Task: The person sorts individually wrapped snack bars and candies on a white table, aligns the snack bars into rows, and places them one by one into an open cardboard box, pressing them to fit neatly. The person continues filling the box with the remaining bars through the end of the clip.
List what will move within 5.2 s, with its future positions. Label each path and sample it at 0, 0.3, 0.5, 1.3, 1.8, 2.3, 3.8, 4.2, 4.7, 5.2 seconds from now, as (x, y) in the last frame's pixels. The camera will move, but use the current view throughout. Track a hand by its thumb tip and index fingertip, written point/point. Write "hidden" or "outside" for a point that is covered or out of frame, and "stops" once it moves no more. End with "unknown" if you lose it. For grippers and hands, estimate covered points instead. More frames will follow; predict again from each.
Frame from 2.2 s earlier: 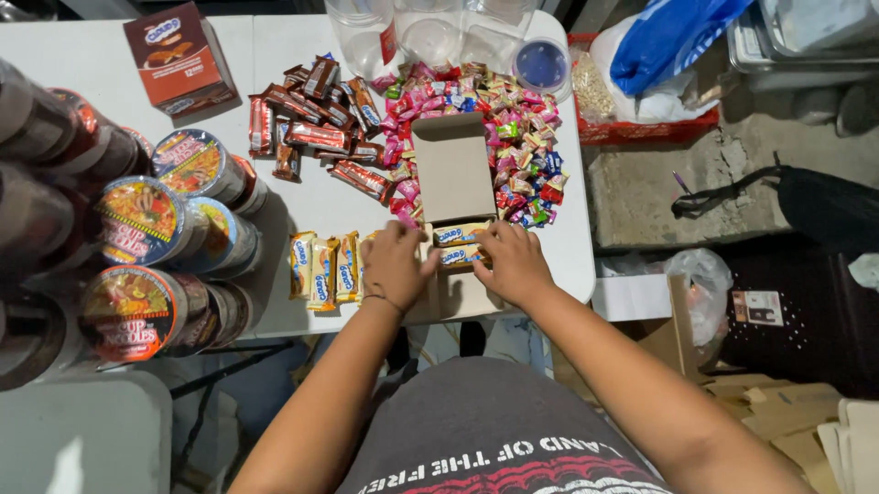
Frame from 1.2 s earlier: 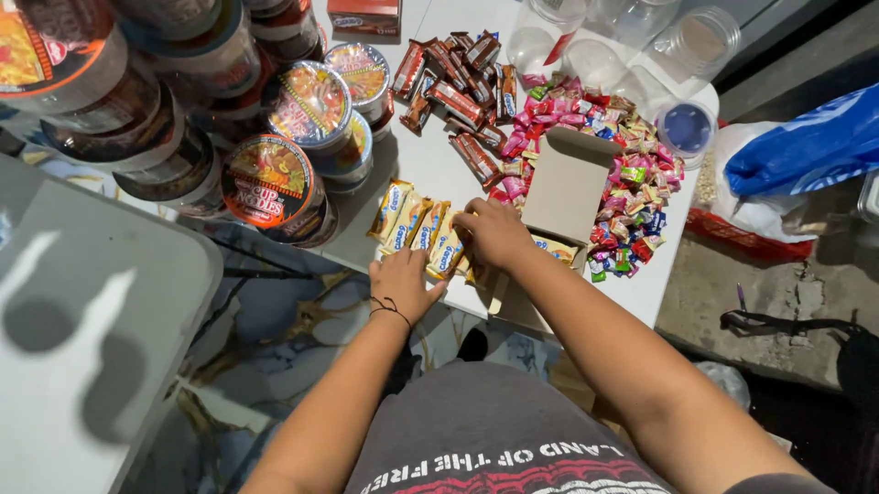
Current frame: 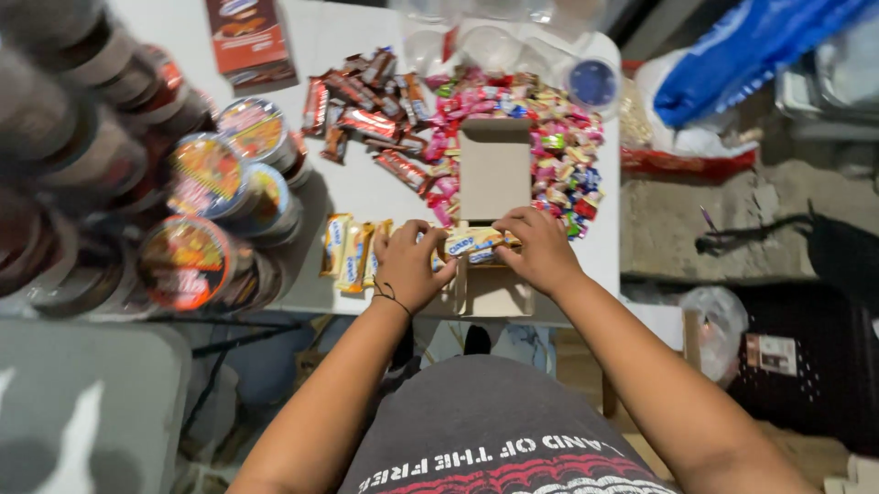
yellow Cloud 9 snack bar: (475, 244) (511, 253) (515, 264) (507, 275) stops
left hand: (453, 262)/(444, 239) (489, 273)/(481, 252) (494, 282)/(489, 255) (481, 293)/(480, 269) (479, 298)/(479, 266) (481, 293)/(481, 273) (488, 287)/(479, 272) (473, 269)/(457, 251) (416, 286)/(388, 266) (410, 255)/(407, 230)
right hand: (499, 253)/(498, 229) (534, 268)/(536, 244) (535, 279)/(534, 257) (522, 287)/(521, 264) (519, 294)/(521, 273) (522, 292)/(524, 271) (513, 284)/(524, 257) (511, 273)/(516, 256) (458, 252)/(452, 232) (424, 283)/(431, 277)

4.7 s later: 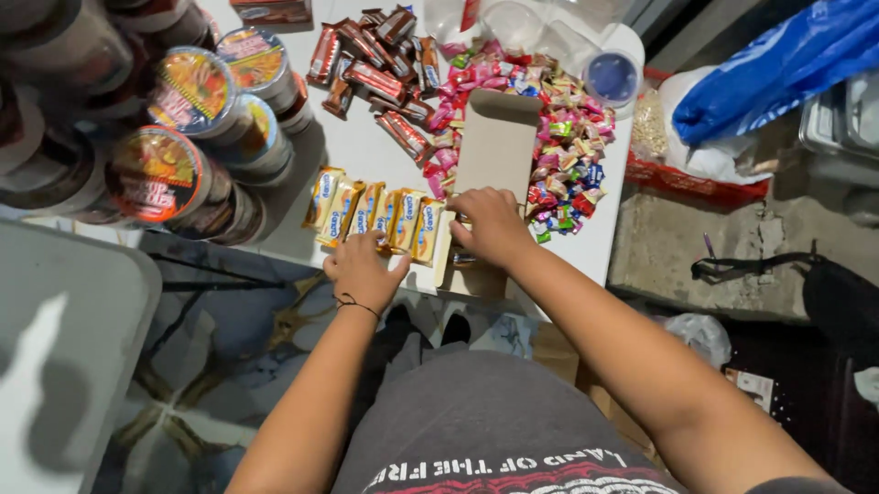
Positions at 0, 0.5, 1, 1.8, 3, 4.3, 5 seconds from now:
yellow Cloud 9 snack bar: (407, 222) (407, 222) (424, 230) (422, 214) (501, 247) (499, 281) (499, 281)
left hand: (406, 258)/(381, 234) (404, 225)/(404, 199) (422, 199)/(430, 193) (408, 188)/(405, 185) (483, 254)/(482, 228) (474, 291)/(475, 272) (483, 295)/(474, 270)
right hand: (453, 228)/(450, 207) (415, 256)/(423, 252) (414, 271)/(413, 264) (431, 243)/(421, 255) (534, 247)/(531, 248) (523, 279)/(527, 275) (522, 276)/(526, 272)

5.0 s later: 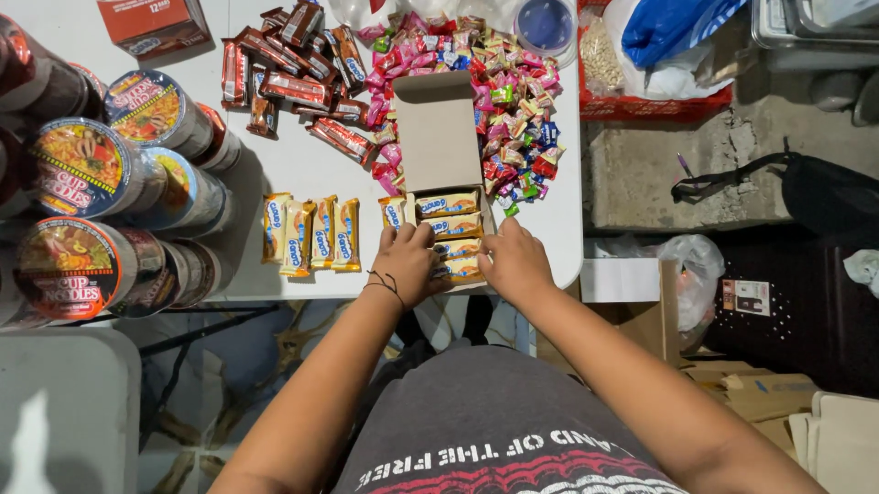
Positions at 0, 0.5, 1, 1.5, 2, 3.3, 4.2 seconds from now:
yellow Cloud 9 snack bar: (459, 269) (458, 271) (460, 271) (457, 271) (444, 283) stops
left hand: (446, 287)/(432, 263) (445, 289)/(433, 264) (440, 277)/(432, 262) (433, 272)/(427, 263) (419, 252)/(416, 246) (385, 208)/(387, 195) (356, 172)/(361, 162)
right hand: (482, 258)/(486, 253) (477, 272)/(483, 263) (479, 268)/(482, 263) (475, 268)/(479, 263) (482, 260)/(479, 251) (386, 272)/(379, 278) (406, 222)/(400, 231)

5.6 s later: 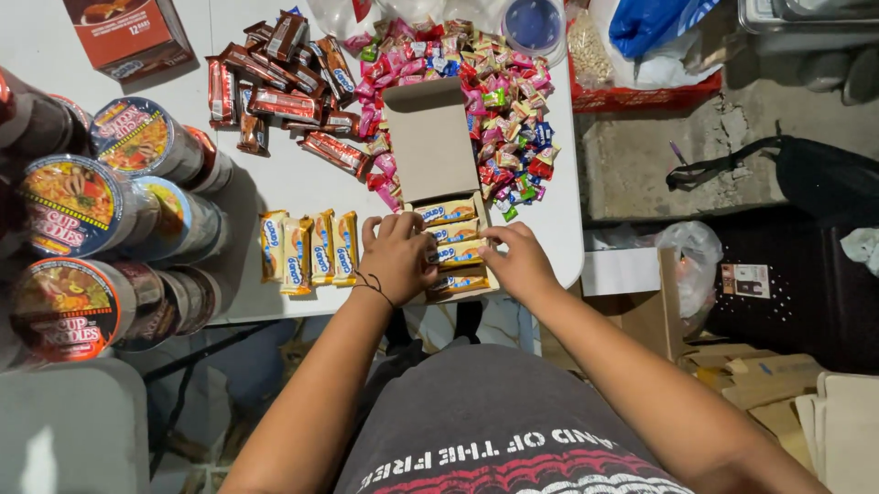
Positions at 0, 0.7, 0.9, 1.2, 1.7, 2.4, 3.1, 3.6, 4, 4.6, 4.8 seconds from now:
yellow Cloud 9 snack bar: (346, 248) (346, 248) (346, 248) (346, 248) (346, 248) (346, 248) (338, 253) (346, 259) (369, 238) (452, 247) (464, 267)
left hand: (434, 272)/(430, 251) (430, 273)/(424, 253) (429, 273)/(424, 251) (432, 275)/(424, 252) (428, 268)/(419, 251) (344, 287)/(315, 272) (339, 294)/(318, 280) (338, 292)/(322, 277) (343, 271)/(334, 254) (425, 273)/(421, 253) (437, 291)/(434, 269)
right hand: (482, 250)/(484, 234) (473, 270)/(472, 246) (473, 269)/(471, 242) (472, 269)/(471, 242) (459, 260)/(459, 230) (353, 236)/(332, 216) (351, 246)/(334, 219) (359, 236)/(344, 233) (393, 240)/(379, 217) (477, 256)/(471, 227) (487, 275)/(482, 250)

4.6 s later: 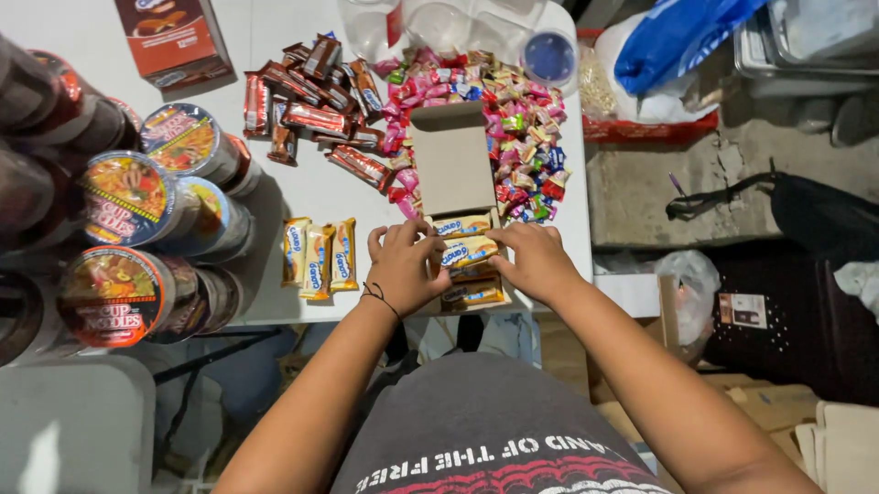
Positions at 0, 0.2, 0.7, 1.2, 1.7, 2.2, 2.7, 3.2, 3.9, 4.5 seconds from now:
yellow Cloud 9 snack bar: (468, 252) (477, 273) (478, 287) (475, 292) stops
left hand: (443, 274)/(440, 255) (452, 293)/(451, 272) (454, 306)/(452, 285) (455, 310)/(450, 290) (457, 307)/(450, 286) (449, 297)/(442, 283) (382, 265)/(375, 255) (331, 287)/(316, 278) (338, 291)/(308, 271) (341, 296)/(314, 279)
right hand: (493, 260)/(488, 233) (500, 280)/(496, 257) (499, 297)/(495, 273) (495, 302)/(495, 276) (496, 296)/(499, 280) (492, 286)/(497, 279) (437, 251)/(434, 237) (358, 239)/(349, 223) (359, 241)/(341, 225) (363, 249)/(345, 233)

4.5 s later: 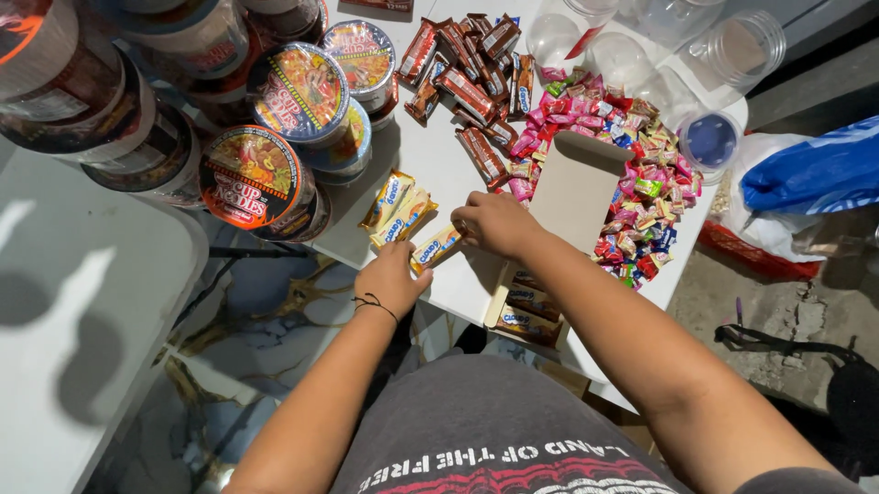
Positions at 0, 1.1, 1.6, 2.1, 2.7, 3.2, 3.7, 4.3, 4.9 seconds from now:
yellow Cloud 9 snack bar: (437, 247) (528, 261) (576, 272) (577, 266) (578, 264) (580, 264) (580, 263) (578, 260) (568, 265)
left hand: (429, 277)/(411, 250) (502, 273)/(499, 253) (551, 283)/(553, 261) (551, 274)/(555, 255) (549, 272)/(551, 253) (552, 271)/(550, 254) (550, 273)/(547, 256) (545, 265)/(546, 252) (514, 254)/(515, 231)
right hand: (466, 243)/(456, 221) (557, 285)/(561, 258) (594, 297)/(603, 271) (592, 288)/(602, 264) (593, 284)/(604, 265) (595, 287)/(609, 271) (597, 283)/(607, 272) (594, 280)/(602, 265) (575, 257)/(585, 238)

